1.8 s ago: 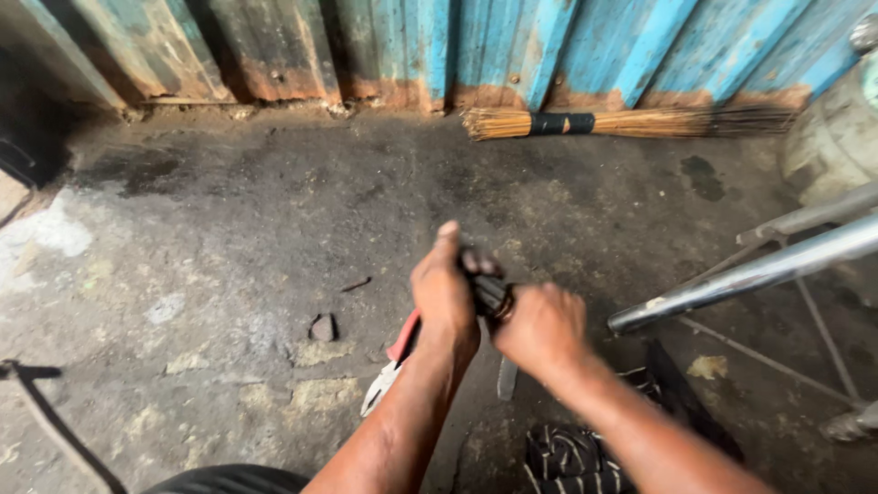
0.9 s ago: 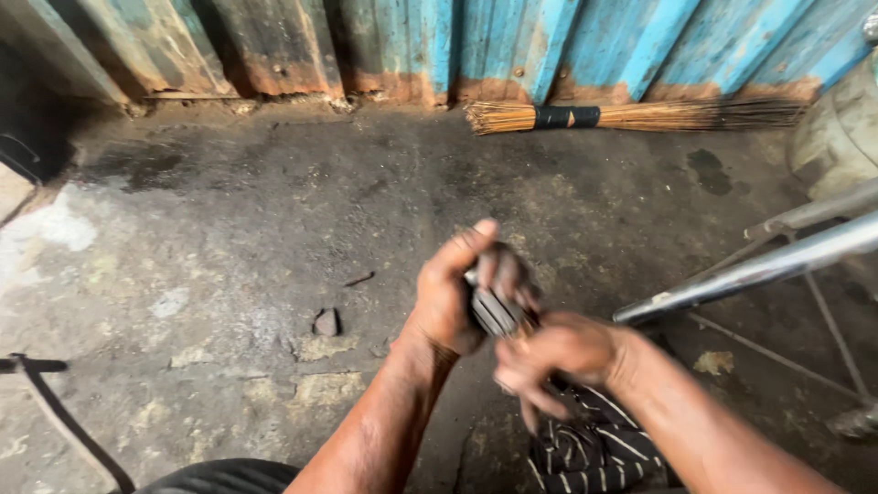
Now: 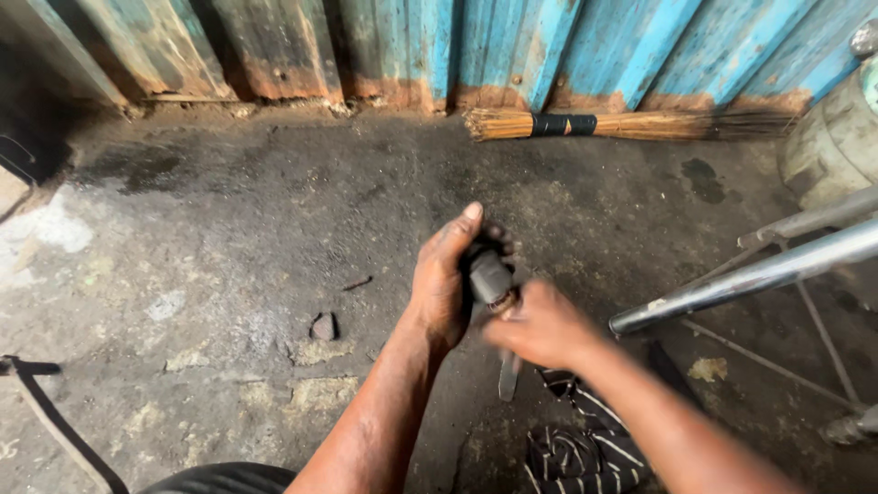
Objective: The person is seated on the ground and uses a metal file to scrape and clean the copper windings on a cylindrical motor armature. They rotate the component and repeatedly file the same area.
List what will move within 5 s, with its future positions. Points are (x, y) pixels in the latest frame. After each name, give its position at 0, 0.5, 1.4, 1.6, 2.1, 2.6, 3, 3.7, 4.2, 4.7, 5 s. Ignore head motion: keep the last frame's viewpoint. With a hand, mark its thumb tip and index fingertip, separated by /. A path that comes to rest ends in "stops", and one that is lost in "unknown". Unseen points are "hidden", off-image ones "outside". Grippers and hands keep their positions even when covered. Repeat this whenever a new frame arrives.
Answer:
cylindrical motor armature: (490, 276) (489, 313) (472, 298) (483, 296) (474, 304) (494, 306) (497, 334) (495, 329) (490, 346) (493, 314) (482, 318)
left hand: (471, 212)/(489, 250) (475, 230)/(482, 284) (421, 254)/(451, 273) (453, 236)/(471, 266) (440, 251)/(457, 268) (470, 242)/(481, 274) (492, 252)/(488, 302) (476, 243)/(476, 294) (462, 251)/(464, 306) (459, 240)/(469, 284) (431, 217)/(448, 283)
right hand: (484, 345)/(500, 365) (486, 350)/(508, 369) (504, 321)/(507, 305) (497, 337)/(503, 338) (500, 316)/(510, 330) (496, 337)/(507, 337) (494, 368)/(497, 377) (497, 363)/(515, 378) (494, 392)/(518, 410) (486, 353)/(501, 361) (513, 422)/(519, 419)

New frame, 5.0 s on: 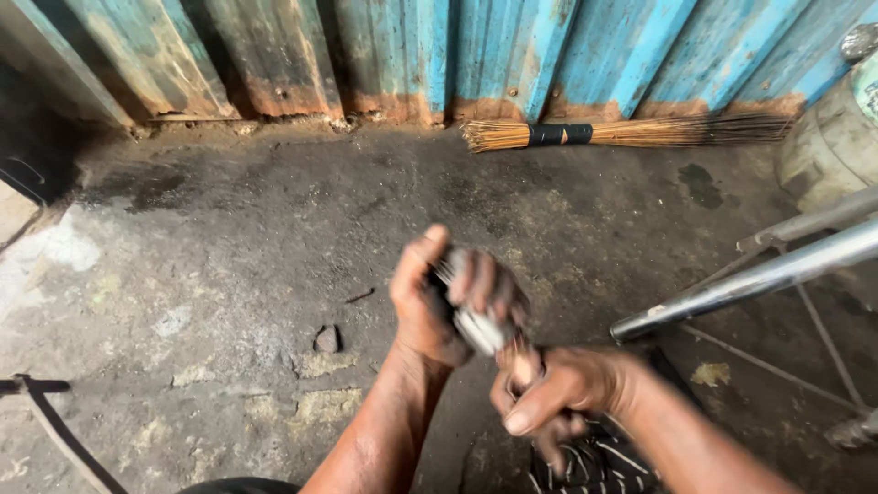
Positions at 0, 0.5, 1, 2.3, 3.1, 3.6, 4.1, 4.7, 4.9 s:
cylindrical motor armature: (481, 327) (451, 294) (447, 290) (480, 302) (510, 301) (521, 305) (517, 306) (522, 290) (514, 282)
black cloth with white stripes: (598, 460) (598, 460) (598, 460) (525, 383) (523, 413) stops
left hand: (430, 228)/(447, 292) (389, 222)/(417, 272) (386, 233)/(413, 268) (418, 254)/(442, 281) (486, 238)/(497, 242) (216, 281)/(202, 278) (189, 275)/(182, 269) (392, 237)/(401, 221) (493, 253)/(488, 253)
right hand: (515, 429)/(521, 427) (525, 371)/(564, 296) (572, 353)/(568, 340) (523, 283)/(518, 291) (490, 344)/(492, 288) (494, 334)/(513, 301) (492, 336)/(512, 302) (493, 317)/(516, 286) (512, 296)/(521, 258)

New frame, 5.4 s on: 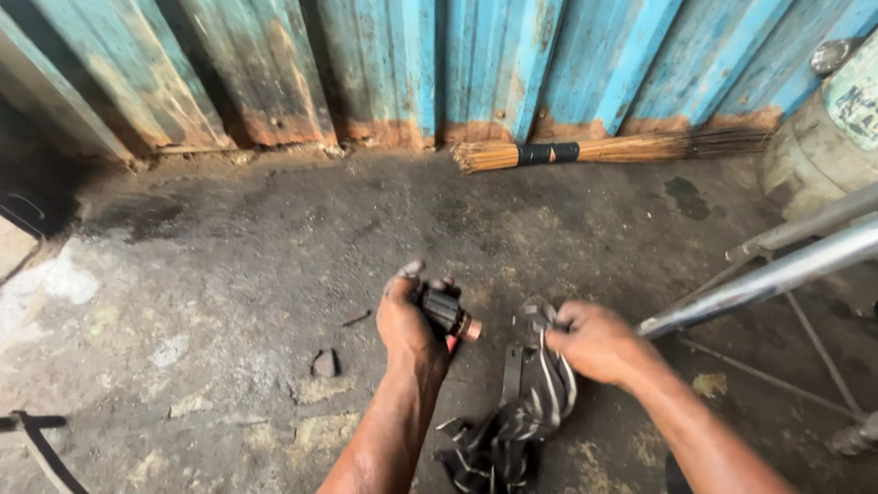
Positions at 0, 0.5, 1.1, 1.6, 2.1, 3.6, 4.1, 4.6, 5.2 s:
cylindrical motor armature: (440, 310) (478, 326) (414, 296) (436, 303) (444, 310) (436, 309) (436, 310) (440, 305) (437, 301)
black cloth with white stripes: (519, 412) (481, 420) (466, 493) (480, 476) stops
small reddish sandpaper piece: hidden hidden (564, 367) (545, 338) (500, 326) (501, 337) (487, 343) (492, 350) (481, 343)
left hand: (408, 276)/(420, 264) (454, 288)/(468, 285) (393, 260)/(399, 251) (406, 271)/(416, 264) (415, 276)/(425, 267) (412, 267)/(422, 253) (411, 267)/(422, 251) stops
right hand: (540, 340)/(550, 339) (487, 366)/(499, 337) outside/(484, 451) (549, 326)/(561, 325) (517, 306)/(489, 294) (478, 334)/(483, 328) (480, 331)/(482, 332) (486, 324)/(481, 332) (481, 337)/(484, 334)

